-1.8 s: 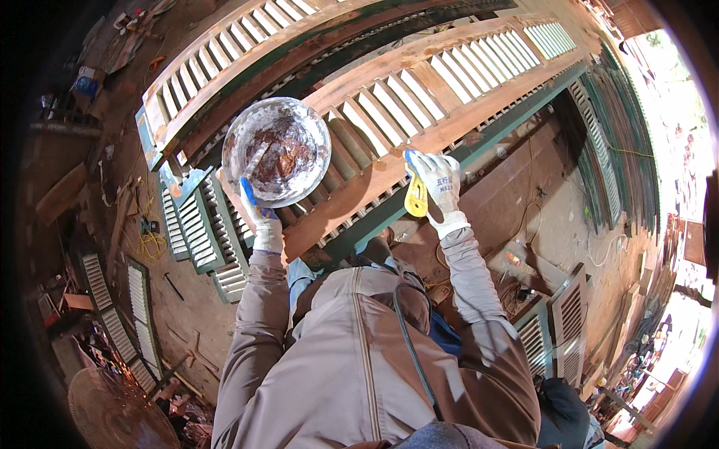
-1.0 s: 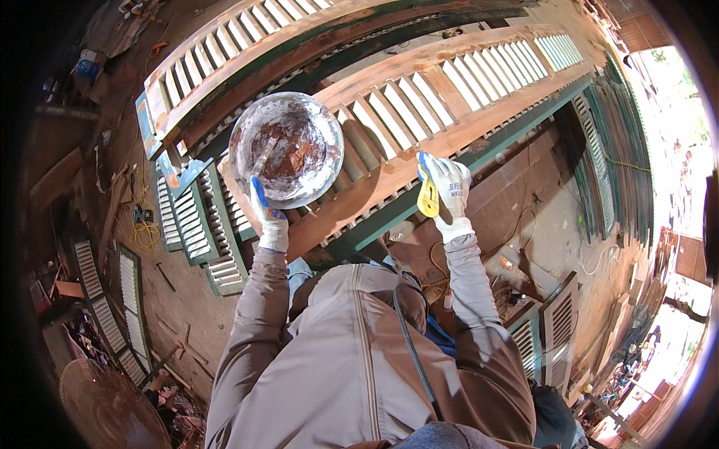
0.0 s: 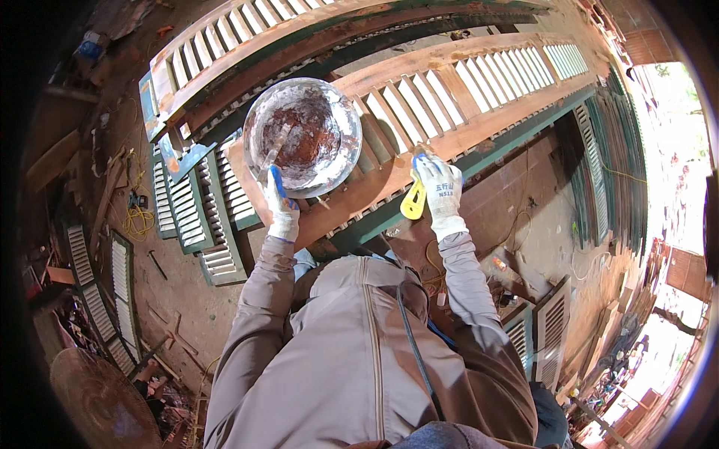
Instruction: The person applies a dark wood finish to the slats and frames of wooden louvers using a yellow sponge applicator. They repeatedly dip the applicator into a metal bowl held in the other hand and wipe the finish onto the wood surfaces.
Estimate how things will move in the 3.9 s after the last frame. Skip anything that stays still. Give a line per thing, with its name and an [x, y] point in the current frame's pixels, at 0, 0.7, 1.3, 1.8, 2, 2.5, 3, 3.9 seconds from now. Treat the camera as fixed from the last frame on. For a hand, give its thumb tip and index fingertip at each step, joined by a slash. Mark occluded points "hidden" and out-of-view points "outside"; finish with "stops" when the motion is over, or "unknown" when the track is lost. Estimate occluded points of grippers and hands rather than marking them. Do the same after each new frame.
yellow-handled putty knife: [416, 191] [429, 203] [453, 181] [470, 183] [428, 192] [414, 205] [411, 208] [376, 134]
left hand: [269, 180]/[268, 168] [271, 182]/[270, 168] [272, 179]/[270, 165] [268, 184]/[269, 171] [268, 183]/[267, 171] [258, 182]/[255, 167] [264, 182]/[262, 165] [284, 182]/[265, 171]
right hand: [422, 176]/[420, 159] [427, 186]/[423, 169] [436, 174]/[438, 160] [450, 177]/[454, 167] [427, 178]/[425, 161] [414, 186]/[407, 169] [407, 191]/[401, 178] [365, 143]/[355, 132]

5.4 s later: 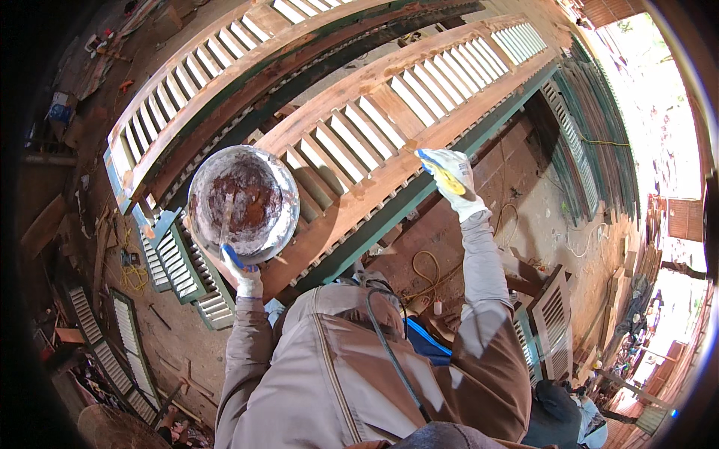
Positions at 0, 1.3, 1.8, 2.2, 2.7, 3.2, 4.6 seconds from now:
round metal bowl: [243, 205] [250, 199] [245, 194] [211, 272] [266, 329] [261, 333] [265, 336]
yellow-handled putty knife: [442, 172] [448, 171] [443, 206] [448, 162] [399, 116] [391, 105] [360, 129]
left hand: [235, 253]/[219, 242] [225, 243]/[228, 229] [224, 244]/[221, 226] [212, 319]/[202, 309] [280, 366]/[266, 363] [284, 370]/[269, 367] [290, 366]/[277, 364]
right hand: [430, 164]/[423, 152] [443, 159]/[437, 151] [430, 203]/[436, 189] [422, 154]/[419, 141] [384, 106]/[365, 97] [376, 102]/[359, 95] [344, 125]/[326, 117]

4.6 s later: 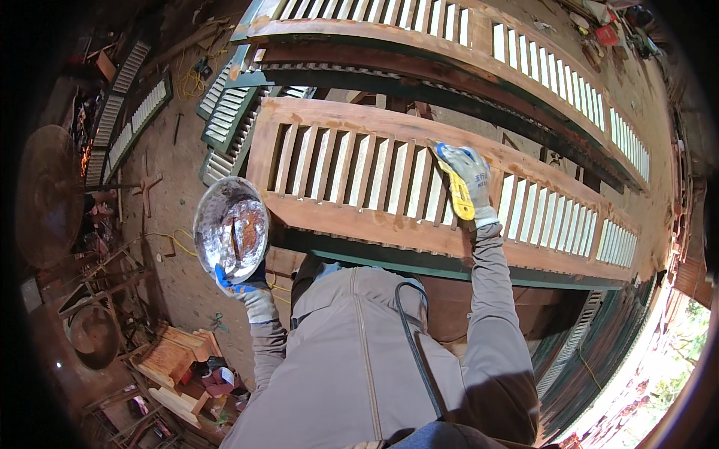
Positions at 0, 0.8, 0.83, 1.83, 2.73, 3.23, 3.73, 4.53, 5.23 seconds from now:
round metal bowl: [231, 230] [231, 232] [230, 233] [235, 227] [238, 227] [205, 238] [190, 208] [195, 227] [188, 208]
yellow-handled putty knife: [455, 185] [471, 165] [472, 166] [433, 172] [419, 158] [476, 202] [410, 218] [295, 225] [280, 214]
left hand: [223, 269]/[216, 256] [221, 269]/[216, 258] [222, 271]/[215, 260] [222, 266]/[224, 248] [233, 265]/[230, 251] [201, 273]/[206, 253] [189, 237]/[196, 218] [198, 257]/[201, 245] [191, 242]/[193, 228]
right hand: [448, 169]/[444, 150] [455, 152]/[448, 137] [456, 150]/[450, 135] [425, 154]/[416, 141] [411, 143]/[400, 131] [460, 185]/[465, 165] [390, 209]/[393, 185] [290, 208]/[271, 199] [274, 202]/[262, 196]

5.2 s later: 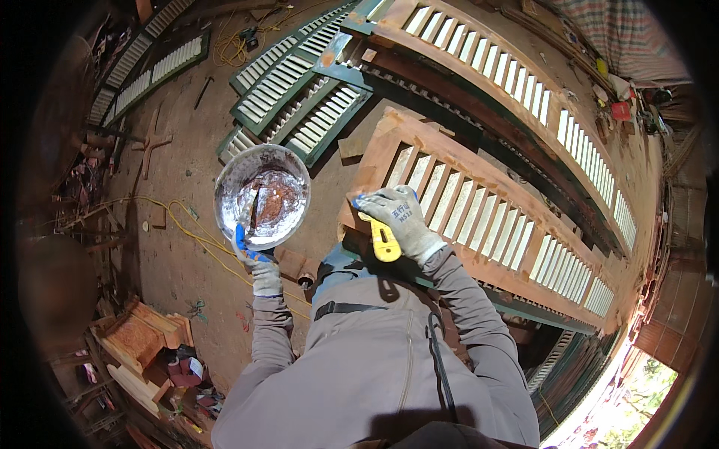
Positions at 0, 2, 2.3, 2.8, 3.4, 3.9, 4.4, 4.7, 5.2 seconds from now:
round metal bowl: [262, 196] [491, 55] [491, 55] [491, 55] [491, 55] [478, 44] [582, 230] [591, 311] [584, 333]
yellow-handled putty knife: [377, 231] [489, 364] [523, 339] [541, 340] [533, 383] [531, 401] [574, 359] [587, 348] [568, 342]
left hand: [241, 235]/[239, 217] [474, 85]/[470, 88] [529, 213]/[538, 199] [525, 303]/[542, 284] [462, 78]/[455, 70] [468, 61]/[465, 59] [545, 206]/[550, 212] [566, 286]/[566, 282] [558, 321]/[564, 295]
right hand: [373, 217]/[359, 208] [493, 354]/[499, 352] [524, 333]/[533, 330] [547, 336]/[548, 324] [539, 378]/[543, 371] [535, 398]/[538, 393] [577, 351]/[579, 345] [586, 339]/[589, 334] [567, 332]/[567, 330]

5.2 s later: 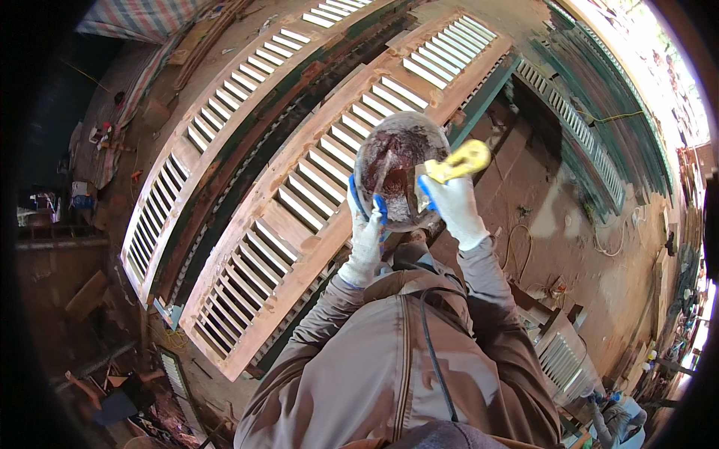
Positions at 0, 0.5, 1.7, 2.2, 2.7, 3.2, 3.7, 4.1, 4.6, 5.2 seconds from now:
round metal bowl: [401, 171] [378, 172] [314, 165] [310, 168] [312, 166] [302, 169] [307, 167] [294, 171] [297, 172] [300, 172]
yellow-handled putty knife: [447, 169] [480, 211] [430, 138] [442, 144] [456, 136] [459, 140] [431, 113] [461, 134] [463, 139] [461, 152]
left hand: [380, 206]/[354, 177] [337, 204]/[341, 190] [289, 193]/[282, 179] [277, 193]/[278, 180] [287, 190]/[276, 180] [272, 194]/[272, 183] [289, 193]/[277, 184] [272, 194]/[270, 183] [274, 194]/[274, 184] [279, 192]/[278, 182]
right hand: [422, 175]/[423, 169] [465, 203]/[464, 193] [428, 133]/[436, 127] [434, 138]/[434, 132] [445, 127]/[446, 125] [454, 131]/[457, 125] [431, 119]/[443, 110] [455, 124]/[456, 117] [455, 129]/[454, 124] [444, 145]/[448, 134]

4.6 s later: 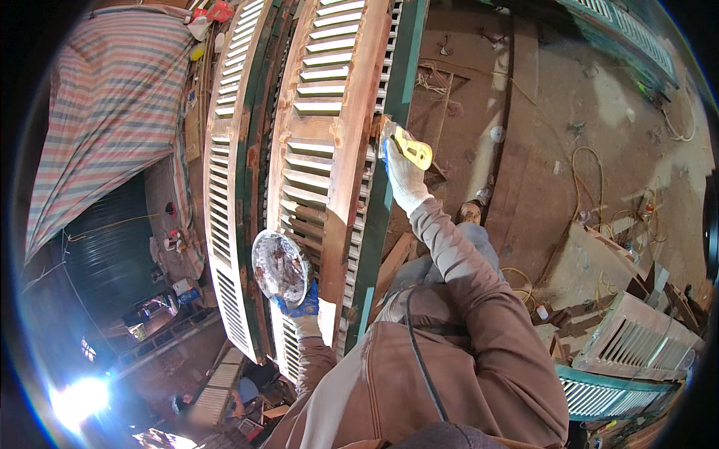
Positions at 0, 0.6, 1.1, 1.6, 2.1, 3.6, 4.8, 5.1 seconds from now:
round metal bowl: [281, 268] [281, 270] [285, 266] [288, 262] [283, 164] [303, 71] [312, 55] [314, 59]
yellow-handled putty knife: [407, 145] [408, 167] [394, 164] [433, 162] [446, 0] outside outside outside
left hand: [277, 290]/[280, 274] [277, 289]/[280, 273] [277, 289]/[282, 270] [278, 289]/[284, 269] [275, 193]/[288, 177] [282, 96]/[290, 90] [292, 72]/[304, 76] [296, 78]/[301, 82]
right hand: [386, 144]/[387, 132] [382, 174]/[380, 158] [376, 165]/[378, 152] [414, 158]/[416, 149] outside outside outside outside

